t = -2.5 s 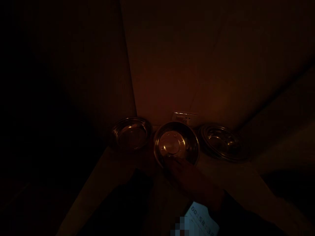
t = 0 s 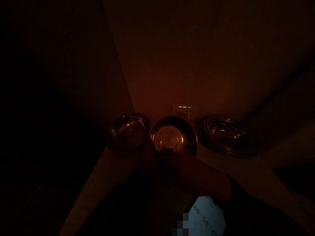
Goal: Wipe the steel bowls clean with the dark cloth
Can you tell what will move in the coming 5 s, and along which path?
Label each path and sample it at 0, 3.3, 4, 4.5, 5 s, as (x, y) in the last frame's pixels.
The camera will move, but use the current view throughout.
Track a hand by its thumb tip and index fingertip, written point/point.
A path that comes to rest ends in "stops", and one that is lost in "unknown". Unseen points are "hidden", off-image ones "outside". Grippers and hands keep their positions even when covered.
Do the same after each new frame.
right hand: (166, 171)/(157, 162) (169, 172)/(155, 165) (172, 168)/(162, 161) (163, 172)/(153, 156) (162, 168)/(153, 164)

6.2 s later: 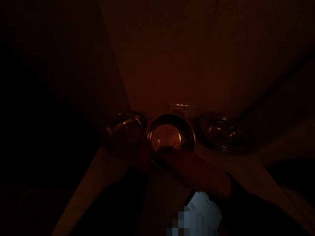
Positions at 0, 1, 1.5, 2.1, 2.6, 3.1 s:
dark cloth: (163, 154) (167, 158) (169, 156) (164, 157) (163, 155) (170, 156)
right hand: (167, 165)/(156, 159) (169, 171)/(159, 166) (177, 170)/(166, 167) (166, 172)/(159, 166) (167, 169)/(157, 163) (174, 166)/(164, 160)

